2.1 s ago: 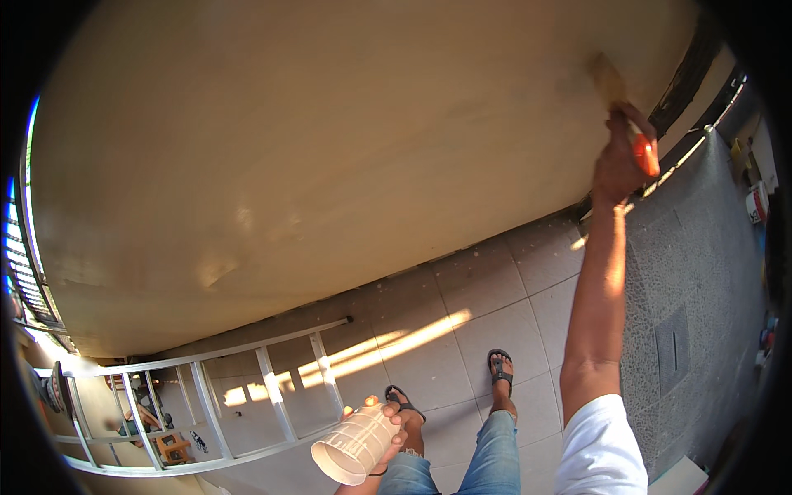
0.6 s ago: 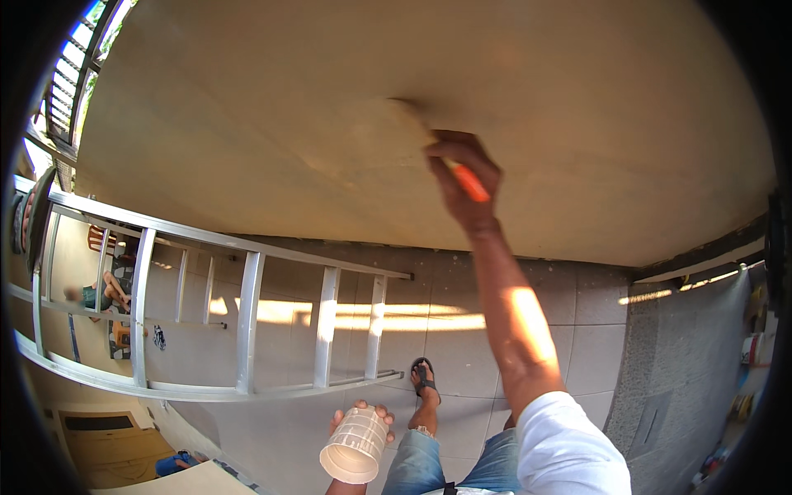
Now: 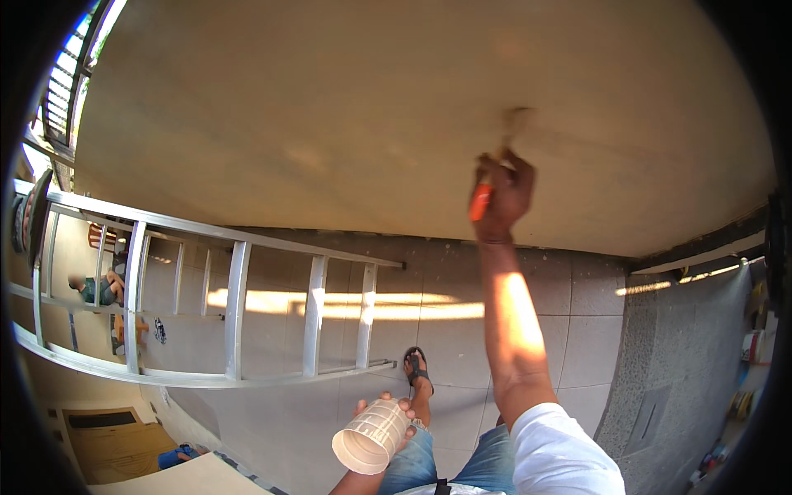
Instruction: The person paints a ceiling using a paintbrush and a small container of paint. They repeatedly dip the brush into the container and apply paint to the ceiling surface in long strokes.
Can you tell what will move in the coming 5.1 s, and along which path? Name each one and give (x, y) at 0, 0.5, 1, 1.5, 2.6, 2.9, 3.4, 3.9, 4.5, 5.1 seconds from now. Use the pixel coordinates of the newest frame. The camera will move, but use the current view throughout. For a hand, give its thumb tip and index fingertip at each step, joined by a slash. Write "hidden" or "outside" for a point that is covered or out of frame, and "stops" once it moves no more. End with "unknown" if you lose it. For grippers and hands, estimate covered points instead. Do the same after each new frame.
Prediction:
paintbrush with orange-tipped handle: (501, 155) (415, 270) (344, 363) (349, 353) (438, 303) (452, 301) (437, 329) (418, 254) (416, 168) (362, 165)
small plastic paint cup: (371, 437) (370, 391) (384, 339) (385, 340) (396, 326) (403, 321) (405, 306) (373, 300) (342, 372) (340, 393)
left hand: (360, 403)/(384, 398) (341, 365)/(362, 356) (351, 323)/(364, 316) (345, 326)/(358, 319) (362, 309)/(378, 301) (367, 303)/(386, 295) (369, 292)/(384, 284) (339, 285)/(357, 272) (325, 348)/(338, 336) (321, 364)/(337, 355)
right hand: (480, 165)/(489, 156) (430, 273)/(447, 256) (351, 363)/(341, 351) (350, 361)/(344, 346) (473, 282)/(472, 272) (493, 304)/(498, 280) (455, 347)/(458, 321) (419, 287)/(429, 266) (420, 182)/(417, 185) (368, 167)/(366, 178)

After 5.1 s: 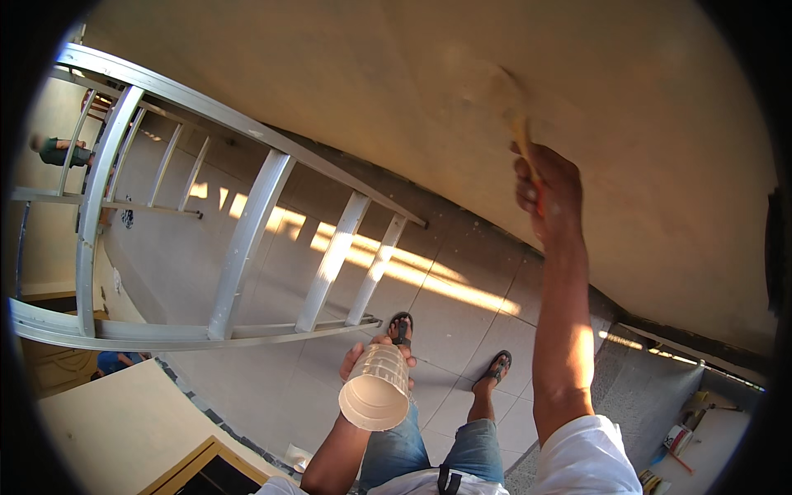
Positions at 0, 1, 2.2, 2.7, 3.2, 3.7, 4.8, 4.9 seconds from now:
paintbrush with orange-tipped handle: (522, 134) (662, 259) (579, 191) (675, 230) (502, 33) (628, 187) (717, 187) (733, 252)
small plastic paint cup: (376, 389) (370, 402) (387, 429) (367, 426) (367, 427) (388, 434) (390, 436) (396, 434)
left hand: (355, 345)/(384, 342) (354, 359)/(385, 358) (368, 385)/(403, 384) (345, 381)/(376, 381) (343, 384)/(376, 382) (369, 388)/(404, 389) (371, 389)/(407, 389) (380, 388)/(417, 388)
right hand: (533, 143)/(516, 149) (664, 262)/(652, 255) (582, 187)/(556, 204) (684, 233)/(660, 235) (506, 34)/(502, 45) (637, 196)/(618, 183) (727, 211)/(719, 190) (731, 267)/(730, 248)

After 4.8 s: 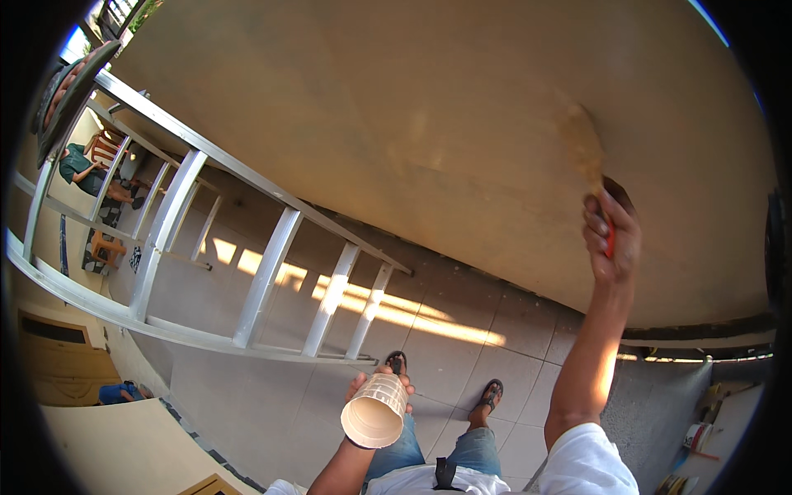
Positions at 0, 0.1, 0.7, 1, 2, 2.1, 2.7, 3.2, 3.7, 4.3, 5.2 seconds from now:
paintbrush with orange-tipped handle: (594, 177) (633, 220) (636, 222) (590, 213) (633, 238) (609, 226) (565, 203) (615, 290) (481, 213) (580, 258) (607, 254)
small plastic paint cup: (375, 412) (381, 412) (407, 410) (423, 413) (421, 420) (419, 425) (407, 416) (439, 416) (400, 432) (398, 431) (447, 444)
left hand: (359, 375)/(386, 371) (366, 375)/(394, 371) (384, 377)/(410, 374) (399, 383)/(424, 382) (392, 396)/(415, 394) (387, 400)/(408, 398) (373, 394)/(398, 389) (408, 393)/(434, 390) (370, 399)/(397, 395) (385, 393)/(414, 391) (443, 402)/(474, 403)
right hand: (605, 190)/(600, 179) (631, 232)/(632, 219) (640, 233)/(636, 219) (593, 222)/(591, 212) (627, 236)/(622, 237) (602, 218)/(599, 222) (574, 209)/(570, 201) (612, 293)/(610, 285) (473, 227)/(476, 212) (576, 270)/(579, 265) (596, 255)/(603, 258)

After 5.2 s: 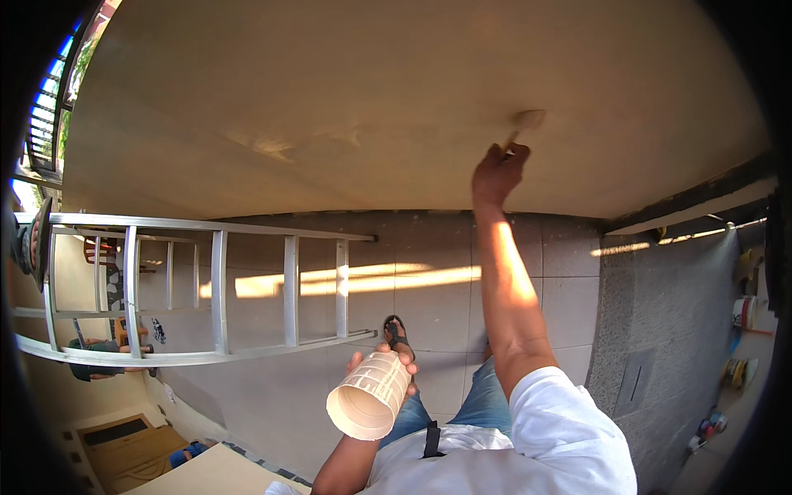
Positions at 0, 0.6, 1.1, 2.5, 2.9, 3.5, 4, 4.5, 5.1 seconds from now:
paintbrush with orange-tipped handle: (512, 139) (571, 149) (455, 145) (666, 159) (520, 228) (306, 443) (211, 420) (181, 368) (173, 351)
small plastic paint cup: (369, 396) (378, 391) (372, 394) (461, 424) (431, 458) outside outside (183, 455) (131, 396)
left hand: (356, 354)/(383, 349) (367, 350)/(396, 345) (359, 352)/(388, 347) (445, 387)/(475, 376) (398, 438)/(420, 438) outside (254, 494)/(247, 484) (179, 452)/(177, 442) (129, 389)/(127, 382)
right hand: (498, 145)/(510, 145) (571, 161)/(575, 159) (449, 164)/(459, 160) (665, 162)/(667, 164) (533, 240)/(533, 222) (319, 465)/(304, 428) (207, 427)/(211, 415) (173, 365)/(186, 367) (167, 342)/(174, 346)

